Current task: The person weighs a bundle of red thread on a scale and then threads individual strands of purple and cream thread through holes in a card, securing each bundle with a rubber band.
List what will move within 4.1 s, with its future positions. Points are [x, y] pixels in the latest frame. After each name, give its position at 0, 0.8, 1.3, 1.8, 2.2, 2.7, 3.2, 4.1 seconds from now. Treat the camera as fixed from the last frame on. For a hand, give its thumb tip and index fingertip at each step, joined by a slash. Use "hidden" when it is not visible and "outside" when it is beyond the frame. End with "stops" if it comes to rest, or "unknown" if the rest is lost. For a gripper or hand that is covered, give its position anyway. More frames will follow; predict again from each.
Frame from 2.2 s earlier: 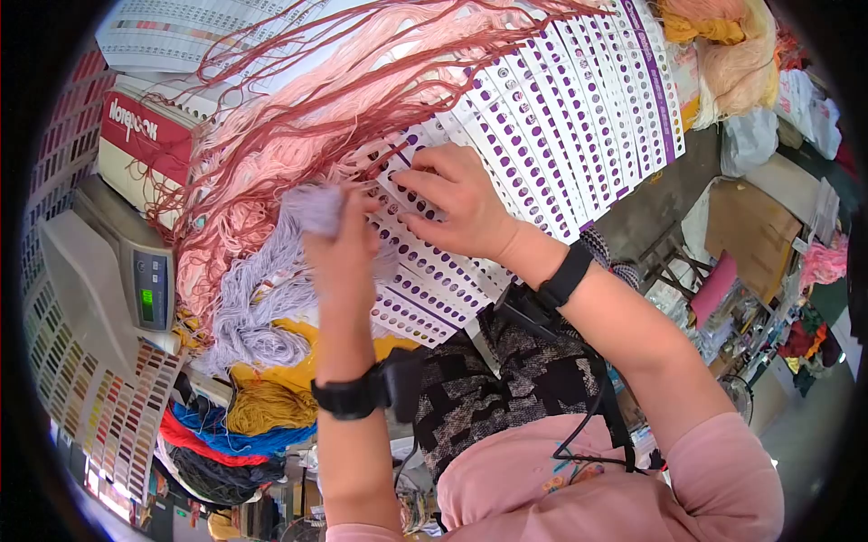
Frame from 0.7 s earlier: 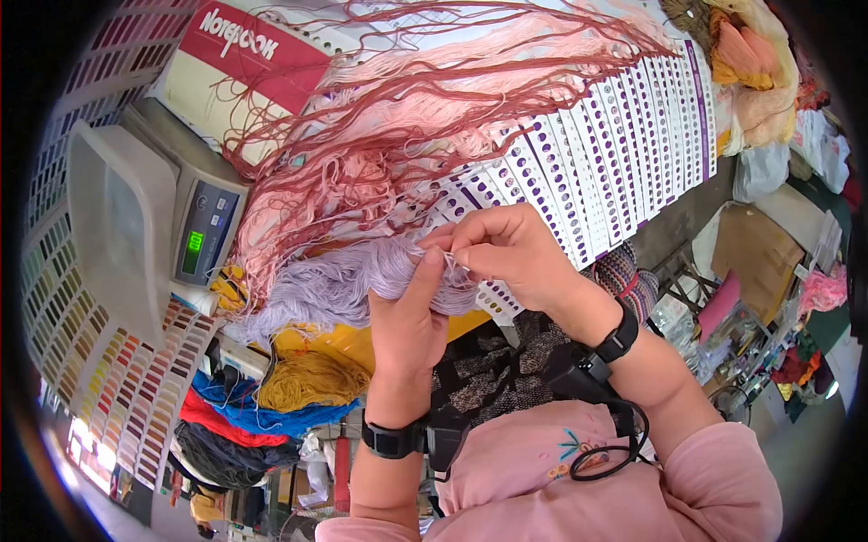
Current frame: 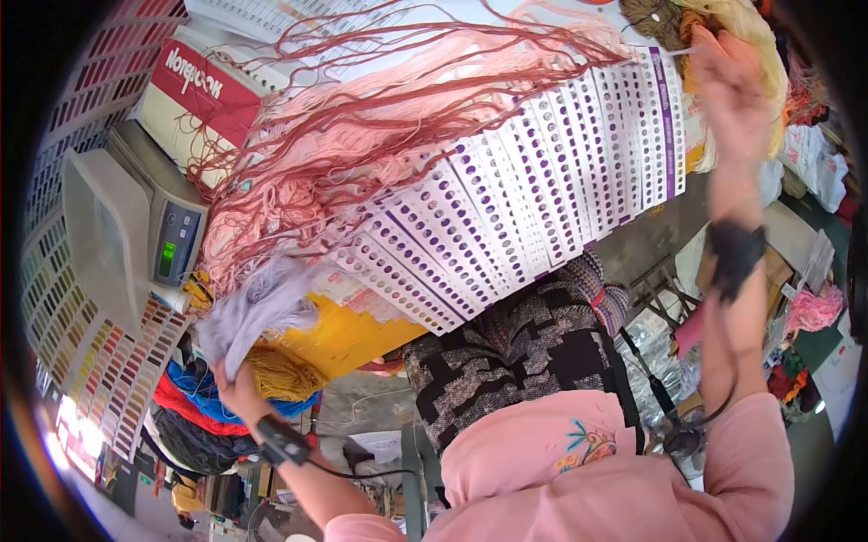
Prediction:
lavender thread bundle: [258, 309] [345, 217] [356, 209] [279, 303] [386, 255] [398, 251] [339, 274] [289, 299]
left hand: [220, 360]/[214, 349] [457, 170]/[457, 172] [469, 184]/[469, 167] [245, 340]/[261, 313] [418, 225]/[460, 200] [439, 234]/[466, 208] [290, 300]/[293, 286] [252, 343]/[248, 335]
right hand: [736, 92]/[723, 78] [483, 201]/[479, 163] [496, 178]/[486, 163] [492, 191]/[481, 153] [466, 248]/[463, 245] [479, 242]/[476, 248] [665, 145]/[656, 146] [738, 131]/[736, 113]

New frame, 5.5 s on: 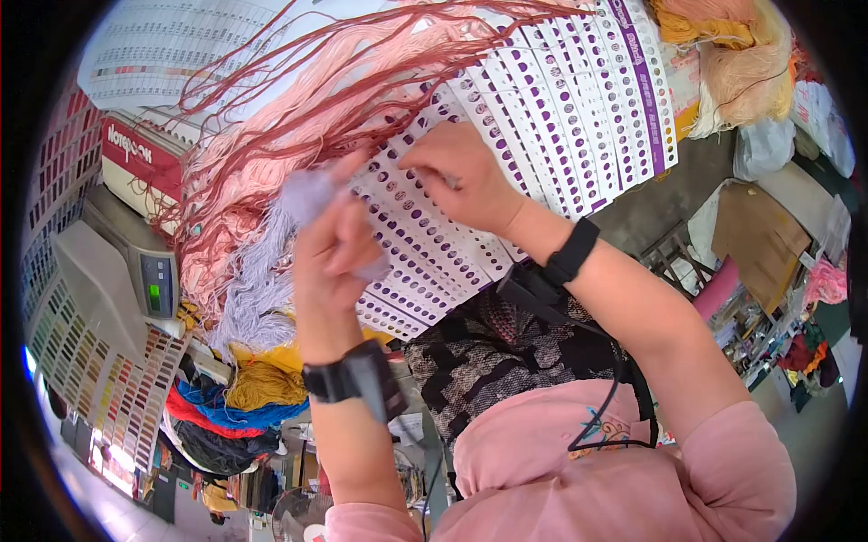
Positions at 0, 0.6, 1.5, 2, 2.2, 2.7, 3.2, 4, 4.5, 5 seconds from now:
lavender thread bundle: [275, 257] [231, 345] [262, 309] [266, 229] [275, 222] [275, 224] [235, 279] [295, 272] [304, 264] [254, 305]
left hand: [347, 193]/[367, 166] [213, 359]/[226, 326] [215, 345]/[213, 352] [405, 175]/[405, 171] [413, 163]/[414, 170] [363, 156]/[375, 145] [172, 301]/[171, 295] [316, 240]/[378, 206] [347, 234]/[378, 215] [217, 346]/[212, 331]
right hand: [421, 173]/[408, 166] [415, 184]/[397, 151] [698, 84]/[682, 70] [450, 141]/[448, 132] [449, 142]/[449, 130] [437, 160]/[426, 142] [438, 163]/[422, 125] [386, 250]/[383, 258] [412, 255]/[412, 256] [776, 74]/[784, 67]

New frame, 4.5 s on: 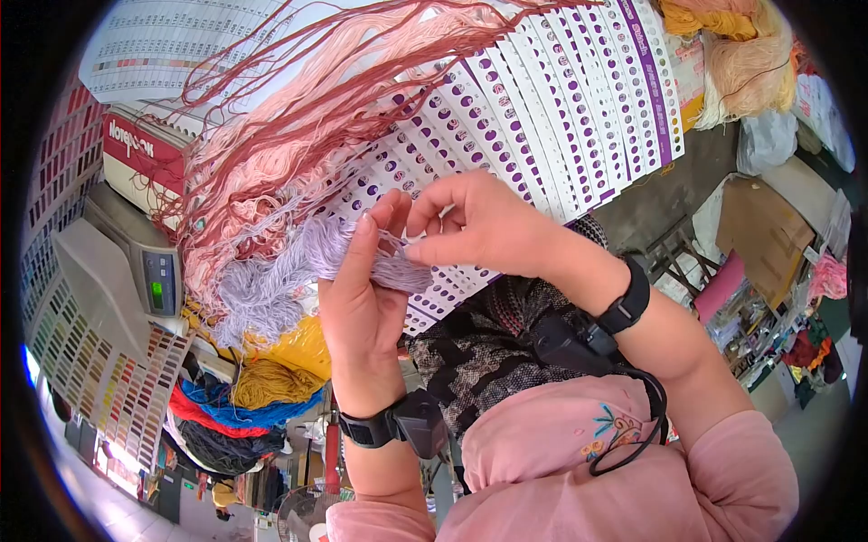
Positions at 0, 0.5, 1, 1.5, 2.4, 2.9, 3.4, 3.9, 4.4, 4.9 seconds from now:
lavender thread bundle: [309, 255] [258, 302] [296, 184] [299, 173] [279, 289] [320, 234] [265, 291] [323, 165] [327, 156] [317, 166]
left hand: [354, 223]/[385, 204] [220, 344]/[215, 328] [441, 132]/[438, 129] [417, 117]/[419, 112] [296, 273]/[323, 241] [373, 188]/[417, 168] [228, 339]/[221, 339] [474, 113]/[474, 115] [455, 97]/[455, 92] [317, 171]/[322, 152]
right hand: [421, 243]/[422, 244] [781, 62]/[788, 55] [476, 110]/[477, 105] [466, 136]/[458, 109] [472, 135]/[457, 96] [439, 197]/[432, 203] [783, 70]/[771, 56] [503, 88]/[502, 76] [491, 125]/[485, 93] [503, 115]/[488, 87]

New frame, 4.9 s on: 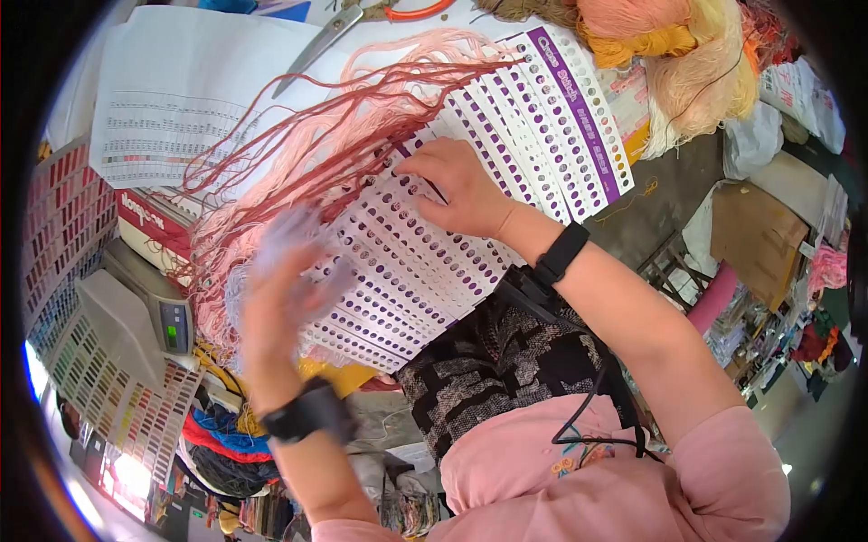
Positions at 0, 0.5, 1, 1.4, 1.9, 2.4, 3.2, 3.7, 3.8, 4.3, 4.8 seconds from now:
lavender thread bundle: [282, 257] [265, 328] [253, 312] [249, 334] [293, 234] [302, 229] [225, 334] [304, 241] [306, 238] [309, 232] [239, 313]
left hand: [282, 263]/[286, 245] [278, 302]/[311, 273] [304, 286]/[317, 264] [217, 383]/[213, 383] [420, 170]/[420, 170] [391, 167]/[392, 156] [216, 341]/[229, 310] [350, 218]/[396, 197] [369, 213]/[409, 196] [388, 209]/[408, 197] [269, 301]/[271, 273]
right hand: [424, 196]/[407, 175] [397, 218]/[391, 204] [325, 287]/[321, 293] [661, 43]/[653, 41] [445, 157]/[444, 147] [438, 185]/[426, 156] [438, 178]/[426, 146] [411, 219]/[407, 228] [414, 218]/[410, 225] [443, 201]/[442, 205] [705, 48]/[702, 37]

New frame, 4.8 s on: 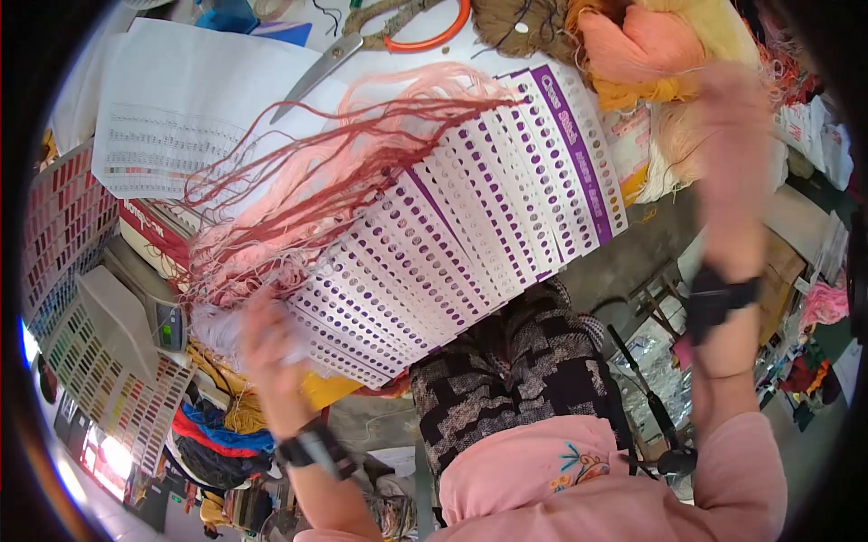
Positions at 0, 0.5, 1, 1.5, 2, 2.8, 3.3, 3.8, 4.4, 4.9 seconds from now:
lavender thread bundle: [233, 333] [281, 219] [280, 224] [290, 218] [209, 311] [308, 273] [318, 273] [295, 290] [298, 226] [306, 217]
left hand: [262, 324]/[264, 297] [408, 197]/[414, 205] [361, 188]/[374, 183] [344, 210]/[356, 188] [156, 358]/[157, 339] [343, 239]/[403, 222] [364, 244]/[415, 228] [315, 281]/[325, 273] [443, 181]/[436, 179] [410, 166]/[413, 161]
right hand: [715, 106]/[713, 93] [445, 201]/[438, 172] [453, 195]/[438, 184] [459, 190]/[445, 183] [453, 193]/[427, 153] [404, 267]/[398, 268] [415, 268]/[411, 273] [533, 226]/[528, 225] [471, 168]/[471, 158] [459, 193]/[453, 159]

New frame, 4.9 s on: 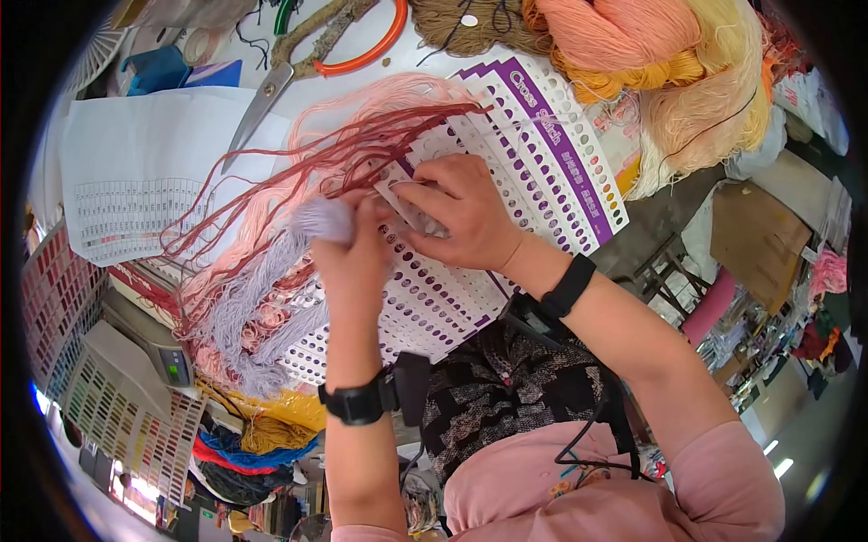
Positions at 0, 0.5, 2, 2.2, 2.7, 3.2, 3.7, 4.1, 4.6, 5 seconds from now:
lavender thread bundle: [264, 278] [276, 291] [295, 340] [263, 358] [286, 257] [287, 256] [294, 261] [258, 364] [297, 335] [262, 357]
left hand: [362, 204]/[367, 196] [239, 306]/[237, 287] [316, 318]/[328, 302] [226, 403]/[224, 397] [424, 184]/[424, 183] [399, 177]/[401, 172] [277, 265]/[281, 254] [268, 359]/[296, 332] [337, 314]/[388, 277] [218, 393]/[215, 379]
right hand: [422, 224]/[407, 190] [419, 219]/[406, 180] [501, 293]/[501, 296] [792, 189]/[790, 175] [452, 174]/[454, 163] [441, 212]/[429, 173] [444, 204]/[431, 169] [438, 213]/[425, 171] [420, 320]/[419, 327] [820, 186]/[822, 174]

